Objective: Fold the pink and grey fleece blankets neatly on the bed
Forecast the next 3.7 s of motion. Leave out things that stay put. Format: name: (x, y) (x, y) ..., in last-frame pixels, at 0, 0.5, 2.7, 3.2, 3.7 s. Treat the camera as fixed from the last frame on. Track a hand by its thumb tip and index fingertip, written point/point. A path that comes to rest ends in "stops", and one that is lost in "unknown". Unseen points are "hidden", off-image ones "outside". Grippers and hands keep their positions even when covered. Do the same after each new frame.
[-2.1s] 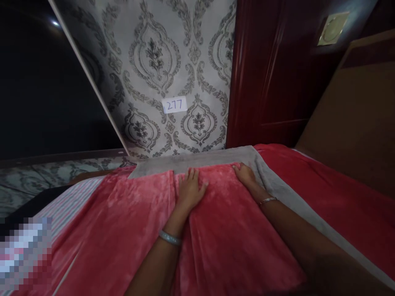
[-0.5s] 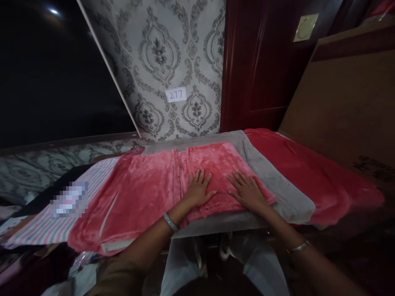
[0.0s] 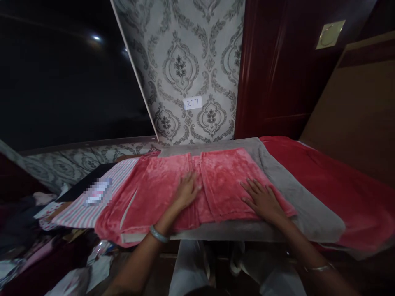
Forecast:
pink fleece blanket: (196, 186) (196, 186) (202, 189) (201, 186) (205, 185)
left hand: (200, 187)/(197, 174) (193, 192)/(188, 189) (137, 194)/(136, 181) unknown
right hand: (243, 197)/(241, 184) (243, 198)/(241, 185) (155, 231)/(155, 193) (160, 206)/(155, 183) (163, 201)/(160, 177)

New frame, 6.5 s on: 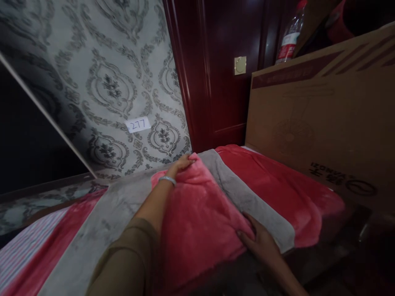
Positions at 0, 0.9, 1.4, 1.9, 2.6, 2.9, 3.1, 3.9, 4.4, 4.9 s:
pink fleece blanket: (194, 220) outside (160, 215) (167, 234) stops
right hand: (238, 228)/(239, 213) (219, 185)/(210, 165) (228, 217)/(218, 211) (232, 256)/(224, 235) (190, 228)/(190, 207) (189, 225)/(189, 207) (169, 222)/(168, 204) (164, 207)/(165, 194) (179, 197)/(180, 188) (178, 196)/(180, 188)

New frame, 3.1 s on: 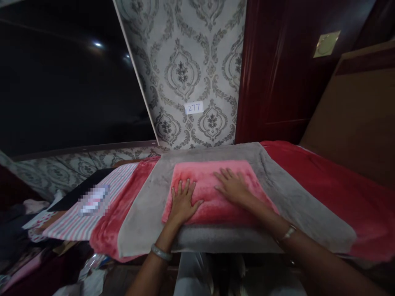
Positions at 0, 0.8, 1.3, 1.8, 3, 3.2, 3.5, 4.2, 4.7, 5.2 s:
left hand: (201, 201)/(195, 183) (204, 164)/(203, 162) (204, 171)/(200, 165) (204, 171)/(201, 166) (205, 173)/(201, 167) (205, 173)/(201, 167) (204, 172)/(201, 167) (194, 168)/(191, 161) (190, 184)/(190, 175) (195, 174)/(194, 166)
right hand: (217, 185)/(215, 173) (211, 174)/(211, 166) (222, 172)/(222, 165) (221, 171)/(222, 166) (222, 173)/(223, 168) (222, 173)/(223, 167) (222, 172)/(222, 167) (247, 158)/(244, 152) (229, 170)/(229, 163) (223, 167)/(224, 163)

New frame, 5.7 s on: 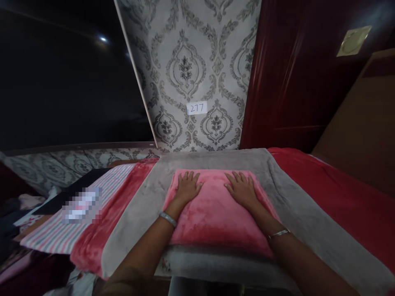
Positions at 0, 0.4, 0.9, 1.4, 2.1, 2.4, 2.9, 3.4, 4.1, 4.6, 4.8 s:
pink fleece blanket: (216, 206) (216, 206) (216, 206) (216, 206) (216, 206) (216, 206) (216, 206) (216, 206) (216, 206) (222, 209) (224, 211)
left hand: (200, 184)/(198, 174) (201, 184)/(199, 175) (199, 186)/(198, 176) (190, 213)/(191, 197) (222, 224)/(220, 204) (220, 226)/(220, 206) (220, 224)/(219, 205) (194, 209)/(191, 194) (193, 212)/(190, 197) (170, 215)/(168, 212) (172, 214)/(171, 211)
right hand: (227, 184)/(226, 174) (227, 185)/(227, 177) (236, 188)/(234, 177) (259, 213)/(255, 199) (226, 220)/(220, 203) (226, 222)/(221, 206) (226, 221)/(220, 205) (245, 214)/(245, 197) (250, 219)/(248, 203) (284, 230)/(284, 218) (280, 228)/(280, 216)

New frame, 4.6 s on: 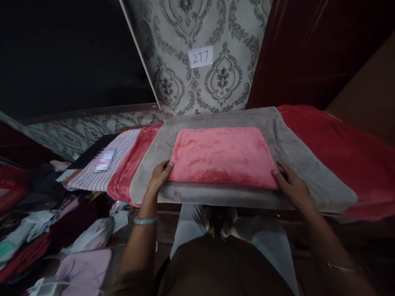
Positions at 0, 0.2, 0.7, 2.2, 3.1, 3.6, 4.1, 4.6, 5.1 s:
pink fleece blanket: (221, 156) (222, 158) (220, 153) (215, 155) (214, 154) (214, 154) (212, 154) (214, 155) (217, 155)
left hand: (176, 163)/(174, 163) (178, 162)/(176, 162) (176, 158)/(175, 156) (172, 169)/(173, 165) (168, 170)/(168, 169) (167, 170)/(169, 169) (167, 169)/(169, 168) (171, 174)/(172, 172) (162, 169)/(165, 167)
right hand: (272, 171)/(275, 164) (269, 169)/(271, 163) (268, 164)/(266, 156) (286, 173)/(283, 174) (276, 184)/(274, 184) (275, 181)/(275, 176) (272, 176)/(275, 171) (269, 177)/(270, 174) (281, 176)/(281, 178)

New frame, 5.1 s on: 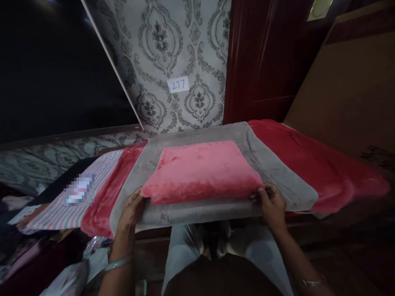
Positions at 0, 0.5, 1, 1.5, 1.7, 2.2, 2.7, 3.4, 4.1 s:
left hand: (148, 192)/(151, 189) (154, 193)/(158, 191) (158, 196)/(162, 192) (155, 191)/(155, 190) (167, 182)/(163, 170) (183, 187)/(178, 174) (185, 183)/(179, 170) (192, 165)/(187, 156) (186, 155)/(182, 150)
right hand: (259, 185)/(260, 187) (260, 183)/(261, 185) (257, 185)/(256, 185) (263, 183)/(263, 178) (241, 174)/(241, 159) (224, 181)/(226, 168) (223, 177)/(224, 166) (211, 166)/(212, 155) (215, 153)/(215, 146)

